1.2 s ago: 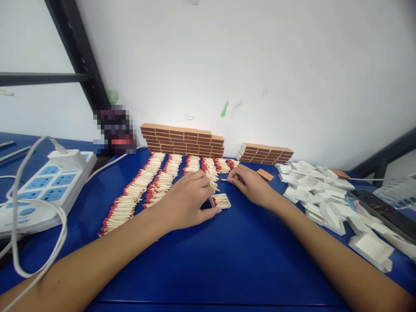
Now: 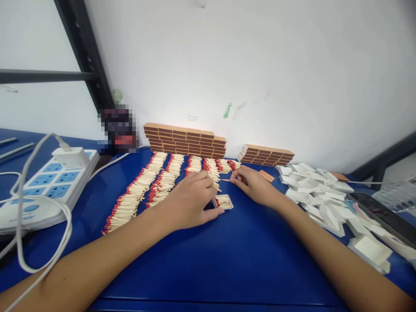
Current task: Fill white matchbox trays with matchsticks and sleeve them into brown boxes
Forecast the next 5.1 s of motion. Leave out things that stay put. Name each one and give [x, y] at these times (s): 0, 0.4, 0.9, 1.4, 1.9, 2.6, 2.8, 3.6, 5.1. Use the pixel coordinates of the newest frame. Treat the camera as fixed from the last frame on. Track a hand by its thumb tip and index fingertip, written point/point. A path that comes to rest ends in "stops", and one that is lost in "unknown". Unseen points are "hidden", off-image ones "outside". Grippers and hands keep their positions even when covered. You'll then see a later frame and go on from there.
red-tipped matchstick: hidden hidden hidden [236, 172] [239, 180] [223, 202] hidden hidden hidden
right hand: [232, 179]/[233, 183] [236, 184]/[238, 188] [232, 191]/[233, 195] [240, 174]/[240, 175] [242, 178]/[244, 181] [226, 201]/[231, 205] [237, 180]/[240, 184] [243, 175]/[245, 176] [237, 172]/[239, 174]

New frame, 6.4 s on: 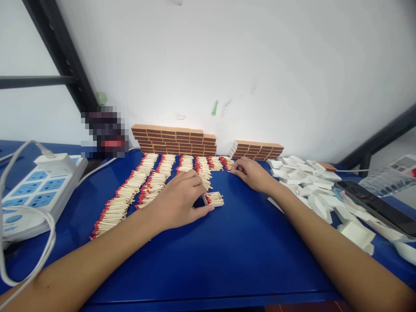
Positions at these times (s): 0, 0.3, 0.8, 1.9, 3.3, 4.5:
red-tipped matchstick: [230, 171] [225, 178] hidden hidden hidden hidden
right hand: [232, 170]/[234, 173] [227, 177]/[230, 180] [220, 188]/[222, 192] [218, 197]/[218, 200] [221, 202]/[213, 206] [216, 200]/[222, 204]

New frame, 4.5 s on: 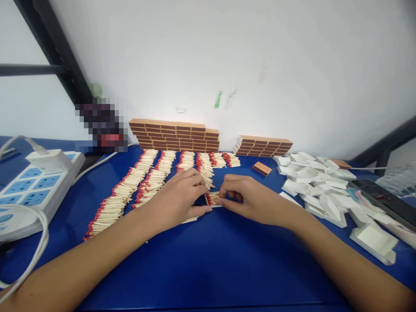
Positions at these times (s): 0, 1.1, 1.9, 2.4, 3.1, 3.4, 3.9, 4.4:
white matchbox tray: [214, 200] [214, 200] [217, 200] [216, 201] [217, 200] [217, 198] [212, 182] [210, 181]
brown matchbox sleeve: [262, 169] [262, 169] [262, 169] [262, 169] [262, 169] [261, 167] [233, 184] [232, 179]
left hand: [212, 207]/[209, 197] [212, 208]/[208, 199] [213, 209]/[210, 198] [213, 207]/[211, 198] [215, 210]/[211, 197] [213, 206]/[210, 195] [209, 192]/[206, 181] [205, 191]/[205, 178]
right hand: [218, 199]/[224, 204] [219, 201]/[219, 206] [220, 195]/[223, 198] [217, 196]/[215, 198] [229, 180]/[228, 183] [257, 171]/[264, 169] [231, 195]/[227, 183] [228, 190]/[223, 172]

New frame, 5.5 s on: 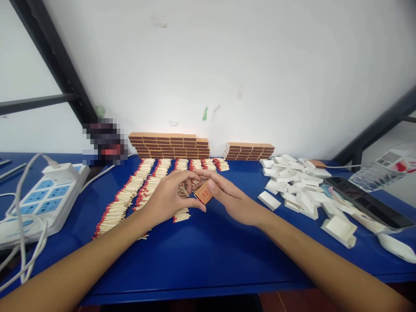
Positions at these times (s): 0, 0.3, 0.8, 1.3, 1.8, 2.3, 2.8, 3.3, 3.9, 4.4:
brown matchbox sleeve: [205, 193] [204, 198] [210, 187] [224, 147] [215, 153] [216, 154] [217, 156] [219, 162] [217, 160] [216, 156]
left hand: [206, 210]/[200, 183] [207, 215]/[199, 190] [202, 193]/[201, 181] [195, 191]/[198, 186] [199, 194]/[200, 191] [199, 196]/[201, 191] [200, 196]/[199, 192] [200, 197]/[199, 193] stops
right hand: [206, 183]/[191, 172] [203, 188]/[188, 173] [205, 201]/[197, 189] [223, 152]/[221, 145] [218, 151]/[218, 151] [217, 150]/[218, 152] [221, 149]/[219, 153] [220, 151]/[218, 154] [221, 158]/[220, 161] [222, 154]/[220, 155]

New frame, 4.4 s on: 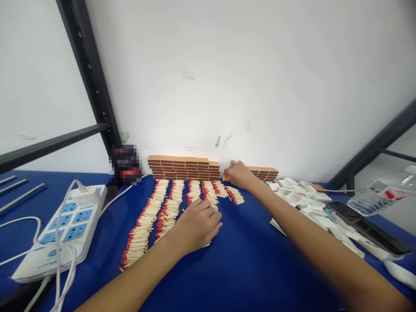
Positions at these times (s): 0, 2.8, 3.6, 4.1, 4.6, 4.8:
white matchbox tray: [278, 226] [278, 226] [278, 226] [278, 226] [268, 220] [251, 224]

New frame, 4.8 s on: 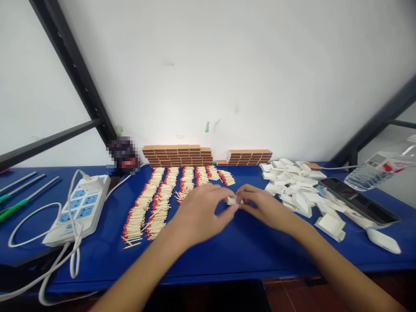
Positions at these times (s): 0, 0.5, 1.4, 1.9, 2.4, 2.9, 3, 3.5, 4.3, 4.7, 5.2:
white matchbox tray: [233, 201] [223, 209] [220, 203] [221, 203] [221, 203] [220, 203] stops
red-tipped matchstick: hidden hidden hidden hidden hidden [231, 185] [231, 185] [227, 188] [230, 192] [224, 192] [220, 203]
left hand: [239, 208]/[238, 204] [226, 217]/[218, 201] [220, 208]/[214, 200] [221, 208]/[215, 200] [220, 207]/[215, 199] [220, 207]/[215, 199] stops
right hand: [239, 204]/[237, 206] [234, 182]/[234, 183] [227, 197]/[230, 200] [230, 188]/[230, 191] [234, 184]/[235, 187] [236, 183]/[236, 185] [236, 183]/[237, 186] [234, 184]/[234, 189] [234, 190]/[235, 193] [228, 191]/[229, 195] [237, 185]/[237, 186]

